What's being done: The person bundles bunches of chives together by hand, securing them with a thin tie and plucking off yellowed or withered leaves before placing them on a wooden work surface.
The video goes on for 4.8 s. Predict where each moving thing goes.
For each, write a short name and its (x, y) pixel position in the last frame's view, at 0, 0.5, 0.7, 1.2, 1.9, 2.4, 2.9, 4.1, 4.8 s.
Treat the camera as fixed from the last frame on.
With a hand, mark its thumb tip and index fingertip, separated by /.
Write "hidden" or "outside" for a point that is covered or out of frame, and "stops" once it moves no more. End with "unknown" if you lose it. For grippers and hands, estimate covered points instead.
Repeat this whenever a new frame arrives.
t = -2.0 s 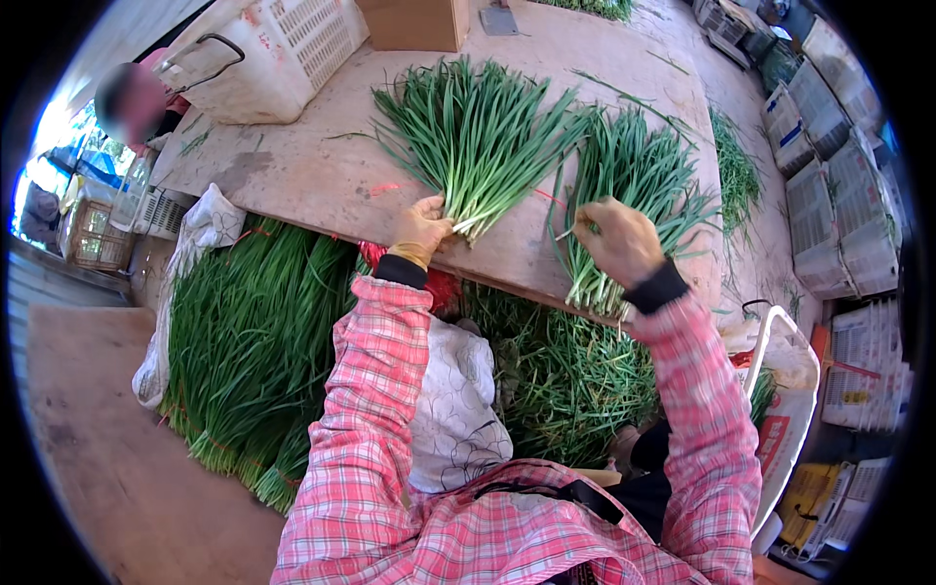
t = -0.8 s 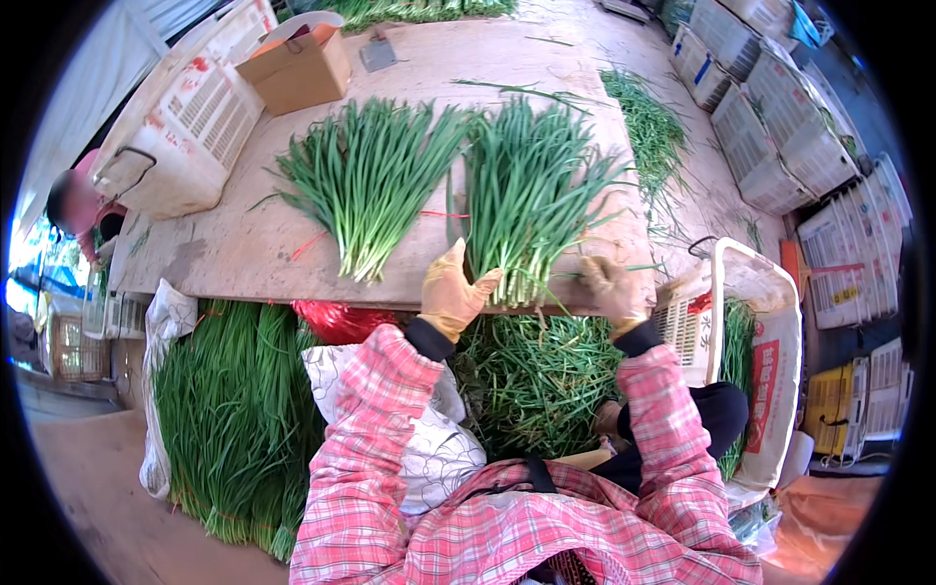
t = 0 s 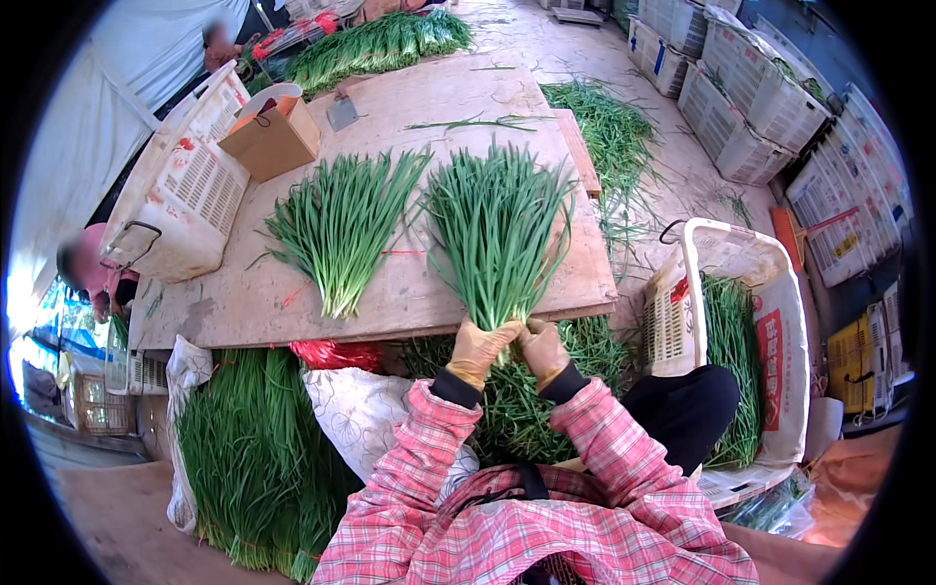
bunch of green chives: (499, 246) (500, 314) (494, 308) (511, 195) (512, 216) (516, 203) (525, 222) (358, 433) (340, 457)
left hand: (513, 327)/(505, 313) (494, 411)/(498, 396) (497, 393)/(496, 371) (495, 262)/(499, 225) (540, 195)/(533, 145) (555, 151)/(541, 119) (516, 112)/(526, 85) (198, 391)/(225, 413) (224, 449)/(249, 465)
right hand: (514, 322)/(509, 333) (555, 342)/(521, 345) (524, 332)/(506, 333) (512, 261)/(524, 204) (496, 189)/(505, 138) (501, 173)/(512, 139) (492, 142)/(523, 112) (490, 438)/(484, 393) (421, 424)/(439, 413)

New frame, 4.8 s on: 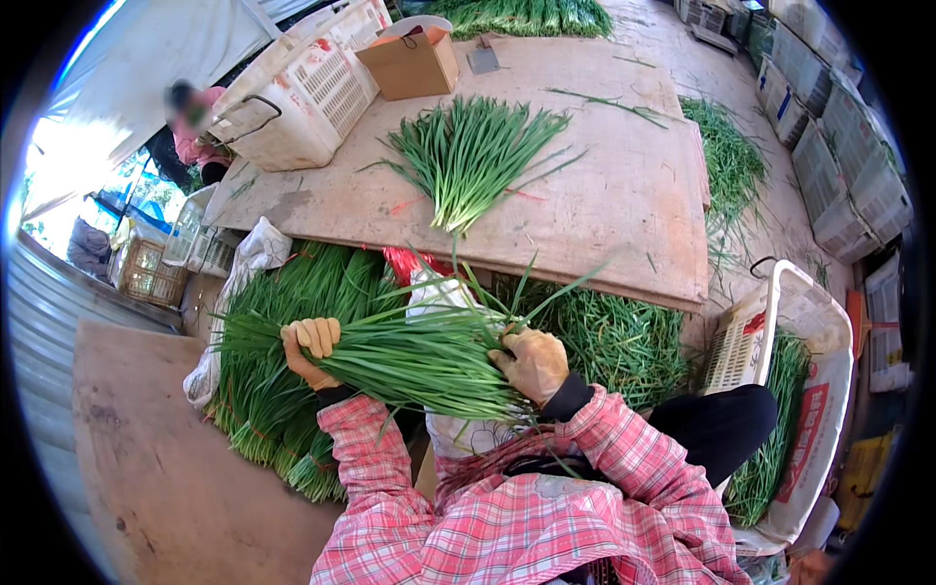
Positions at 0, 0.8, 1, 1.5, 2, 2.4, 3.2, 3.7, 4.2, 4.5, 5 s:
bunch of green chives: (409, 361) (426, 374) (423, 386) (430, 384) (432, 394) (421, 391) (427, 399) (430, 406) stops
left hand: (281, 328)/(302, 351) (296, 348)/(313, 367) (293, 360)/(311, 378) (299, 358)/(316, 375) (300, 364)/(317, 382) (301, 360)/(315, 376) (301, 379)/(317, 390) stops
right hand: (492, 358)/(512, 354) (514, 391)/(503, 340) (558, 385)/(568, 380) (496, 361)/(497, 352) (596, 374)/(599, 366) (477, 336)/(471, 334) (521, 387)/(523, 374) (507, 390)/(498, 381) (517, 337)/(528, 320) (535, 332)/(545, 338) (507, 351)/(508, 344)

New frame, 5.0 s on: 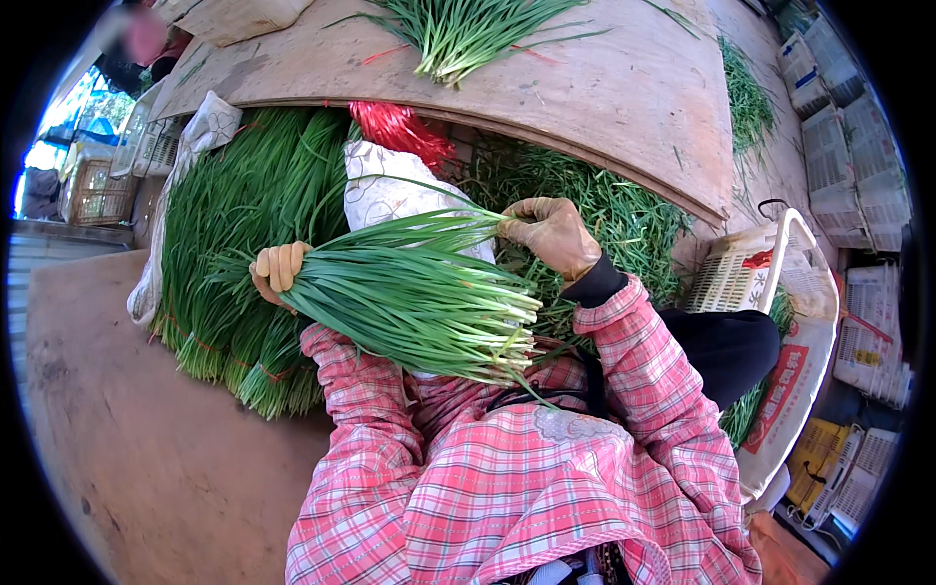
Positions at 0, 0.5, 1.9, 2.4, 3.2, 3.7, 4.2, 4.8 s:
left hand: (252, 266)/(268, 280) (255, 266)/(269, 279) (252, 273)/(267, 285) (252, 270)/(267, 281) (250, 267)/(264, 278) (261, 262)/(275, 269) (272, 285)/(276, 285) (278, 285)/(282, 294)
right hand: (505, 230)/(505, 222) (554, 224)/(548, 229) (588, 269)/(587, 262) (521, 282)/(526, 277) (502, 279)/(504, 273) (524, 280)/(533, 278) (604, 291)/(607, 282) (594, 300)/(597, 274)

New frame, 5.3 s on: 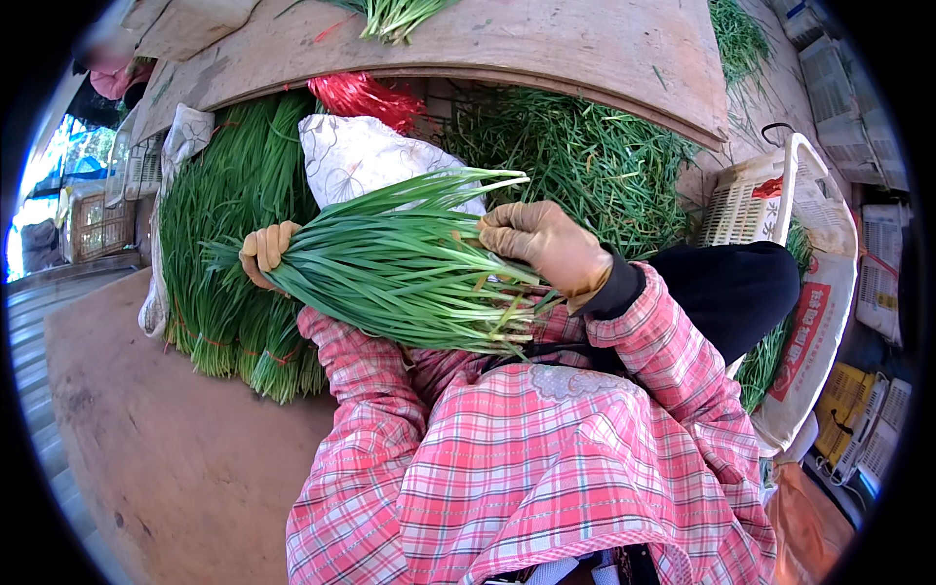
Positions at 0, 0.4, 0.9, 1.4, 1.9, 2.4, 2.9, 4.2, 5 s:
bunch of green chives: (395, 269) (399, 251) (398, 248) (399, 250) (403, 245) (402, 250) (396, 248) (394, 248) (402, 254)
left hand: (242, 253)/(255, 264) (245, 245)/(252, 251) (238, 244)/(246, 249) (237, 248)/(243, 247) (239, 248)/(246, 244) (243, 242)/(248, 240) (242, 248)/(245, 240) (239, 243)/(252, 266) (250, 254)/(262, 269)
right hand: (482, 234)/(474, 237) (537, 239)/(486, 197) (574, 218)/(563, 199) (509, 227)/(510, 196) (505, 154)/(505, 137) (497, 242)/(515, 235) (451, 341)/(444, 334) (511, 264)/(523, 257) (599, 236)/(598, 234)

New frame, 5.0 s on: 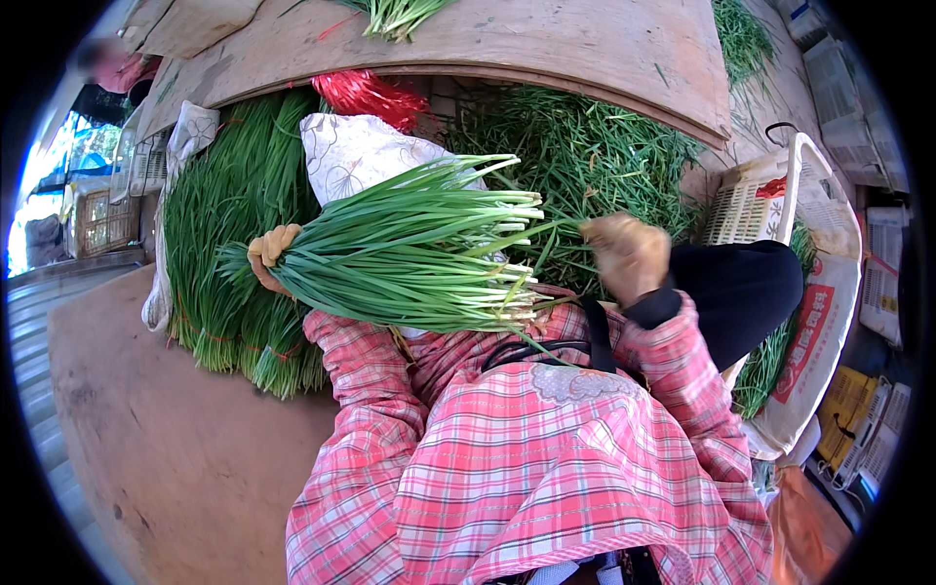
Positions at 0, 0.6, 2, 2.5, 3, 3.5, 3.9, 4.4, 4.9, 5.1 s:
bunch of green chives: (402, 252) (403, 260) (396, 228) (399, 228) (400, 229) (399, 229) (397, 234) stops
left hand: (252, 251)/(263, 266) (259, 258)/(264, 267) (264, 242)/(272, 253) (272, 241)/(279, 253) (270, 243)/(278, 251) (271, 247)/(275, 252) (272, 256)/(274, 260) stops
right hand: (599, 233)/(598, 231) (480, 274)/(478, 280) (502, 183)/(506, 170) (514, 234)/(503, 211) (496, 206)/(494, 205) (481, 224)/(475, 228) (605, 209)/(606, 201) (443, 228)/(407, 206) (604, 192)/(604, 196) (605, 225)/(603, 211)

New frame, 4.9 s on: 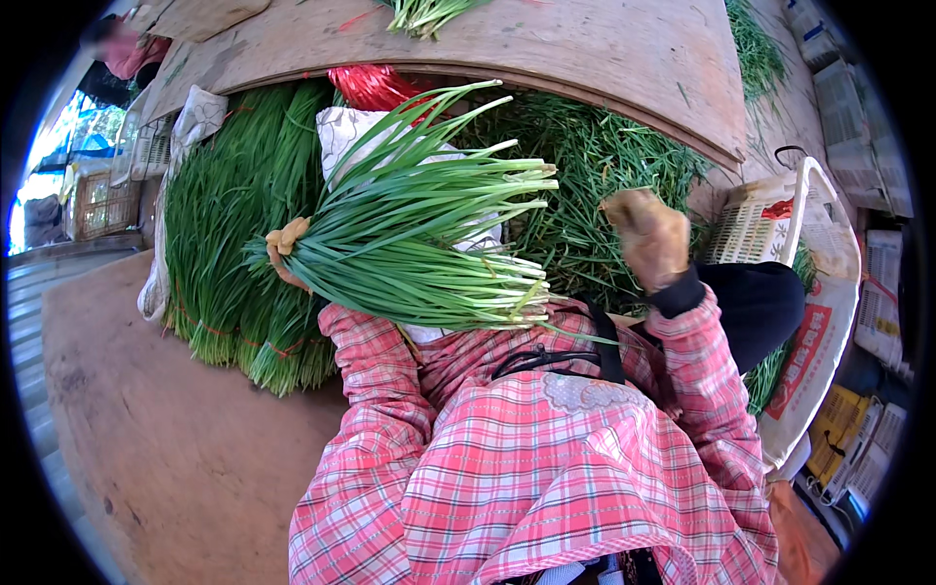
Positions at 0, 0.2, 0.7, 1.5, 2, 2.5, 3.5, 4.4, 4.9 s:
right hand: (620, 206)/(621, 210) (617, 238)/(615, 223) (558, 255)/(558, 256) (547, 194)/(543, 201) (507, 193)/(499, 170) (566, 192)/(561, 167) (638, 218)/(642, 217) (599, 241)/(596, 232) (499, 290)/(496, 281)

